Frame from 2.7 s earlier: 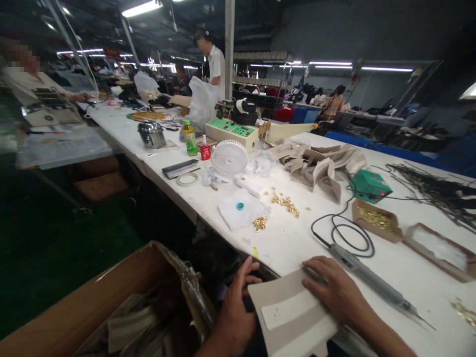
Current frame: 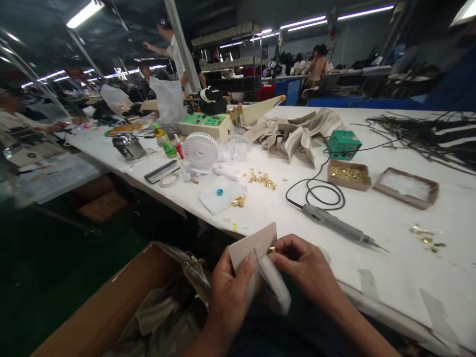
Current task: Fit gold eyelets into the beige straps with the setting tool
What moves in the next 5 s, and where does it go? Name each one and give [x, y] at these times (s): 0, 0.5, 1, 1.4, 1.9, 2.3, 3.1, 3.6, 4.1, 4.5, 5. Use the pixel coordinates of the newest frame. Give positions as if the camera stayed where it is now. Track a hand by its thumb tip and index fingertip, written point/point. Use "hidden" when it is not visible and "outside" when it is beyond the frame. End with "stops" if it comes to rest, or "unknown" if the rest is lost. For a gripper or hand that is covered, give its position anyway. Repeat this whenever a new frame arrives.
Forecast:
beige strap panel: [254, 260] [264, 262] [263, 265] [262, 267] [262, 261] [262, 261] [271, 263] [270, 255] [297, 292] [316, 306] [313, 296]
gold eyelet fitting: [271, 249] [273, 259] [268, 263] [268, 261] [271, 257] [270, 259] [274, 261] [271, 250] hidden hidden hidden
left hand: [254, 255]/[251, 247] [264, 264]/[259, 271] [263, 265]/[257, 275] [262, 262]/[257, 268] [263, 263]/[257, 274] [262, 264]/[258, 274] [268, 273]/[271, 269] [270, 285]/[272, 261] [279, 283]/[275, 252] [294, 250]/[283, 221] [307, 251]/[303, 240]
right hand: [270, 255]/[274, 254] [270, 264]/[278, 267] [266, 272]/[272, 275] [273, 267]/[272, 271] [274, 262]/[274, 266] [275, 264]/[274, 266] [278, 267]/[278, 269] [280, 275]/[271, 253] [289, 261]/[281, 255] [310, 255]/[294, 252] [314, 259]/[310, 262]

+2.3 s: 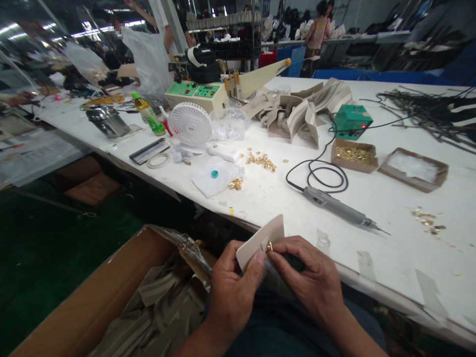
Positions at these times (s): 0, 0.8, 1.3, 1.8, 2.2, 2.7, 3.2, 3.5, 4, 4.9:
beige strap panel: [260, 249] [270, 251] [270, 244] [298, 282] [318, 296] [313, 283] [301, 272] [301, 276] [300, 276] [301, 251]
left hand: [260, 253]/[256, 261] [266, 261]/[269, 257] [270, 277]/[271, 249] [278, 272]/[274, 239] [296, 238]/[283, 205] [309, 237]/[304, 225] [297, 227]/[300, 220] [297, 228]/[300, 221] [300, 228]/[308, 221] [305, 225]/[303, 220]
right hand: [274, 252]/[274, 255] [277, 254]/[277, 258] [279, 263]/[271, 241] [290, 249]/[281, 242] [316, 244]/[295, 238] [317, 245]/[311, 248] [312, 231]/[317, 235] [312, 231]/[315, 233] unknown

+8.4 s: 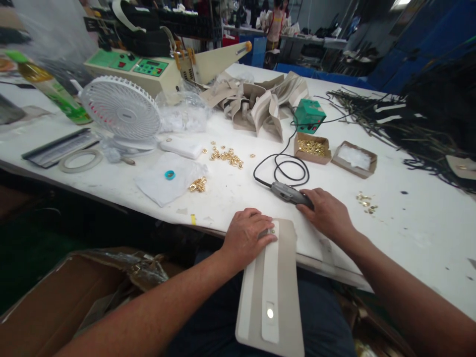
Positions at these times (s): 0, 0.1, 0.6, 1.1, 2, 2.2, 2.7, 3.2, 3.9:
beige strap panel: [270, 286] [270, 286] [270, 286] [269, 287] [271, 288] [271, 288] [272, 292] [273, 282] [262, 304]
gray corded setting tool: [299, 198] [302, 198] [333, 191] [325, 195] [311, 198] [307, 201] [306, 201] [315, 215] [338, 231]
left hand: [276, 237]/[276, 228] [276, 237]/[276, 229] [277, 236]/[277, 230] [277, 236]/[277, 230] [277, 234]/[276, 231] [277, 233]/[275, 230] [277, 238]/[275, 232] [272, 237]/[268, 237] [253, 275]/[254, 260]
right hand: [301, 203]/[300, 194] [301, 202]/[299, 195] [296, 197]/[301, 208] [288, 202]/[293, 212] [275, 212]/[283, 216] [272, 213]/[281, 219] [277, 210]/[281, 223] [311, 218]/[309, 207] [264, 326]/[257, 336]

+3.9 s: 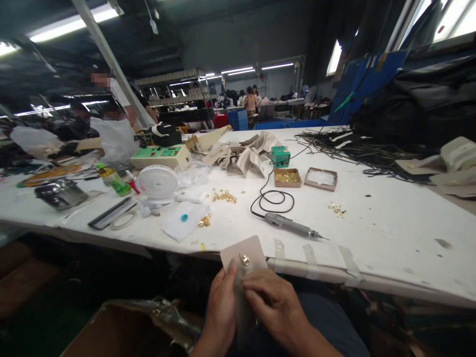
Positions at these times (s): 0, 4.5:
beige strap panel: [247, 280] [253, 165]
gold eyelet fitting: [245, 261] [261, 177]
left hand: [239, 260]/[245, 260] [235, 240]/[239, 242]
right hand: [248, 290]/[241, 289] [253, 156]/[256, 162]

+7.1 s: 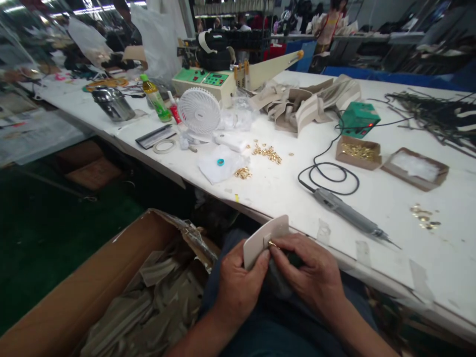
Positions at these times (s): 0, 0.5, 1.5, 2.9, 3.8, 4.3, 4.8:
beige strap panel: [266, 248] [279, 250] [281, 250] [278, 265] [278, 253] [279, 253] [279, 239]
gold eyelet fitting: [271, 243] [288, 249] [287, 243] hidden hidden hidden hidden
left hand: [267, 252]/[267, 254] [278, 257]/[279, 254] [280, 265]/[288, 243] [290, 225]/[286, 219] [278, 215]/[280, 197] [282, 214]/[284, 209] [278, 211]/[282, 207]
right hand: [277, 248]/[273, 248] [293, 254]/[290, 257] [292, 258]/[286, 247] [294, 222]/[294, 230] [288, 211]/[295, 217] [287, 211]/[289, 211] [285, 176]/[284, 179]

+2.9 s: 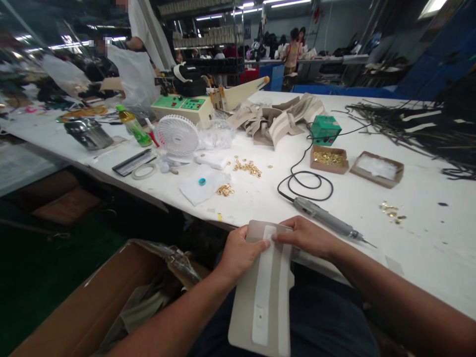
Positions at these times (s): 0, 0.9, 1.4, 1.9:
beige strap panel: [263, 288] [263, 274] [265, 273] [264, 257]
left hand: [270, 242]/[268, 235] [262, 232]/[261, 213] [265, 229]/[266, 225] [261, 227]/[264, 223]
right hand: [273, 238]/[276, 246] [270, 226]/[277, 231] [270, 225]/[272, 225] [263, 191]/[264, 194]

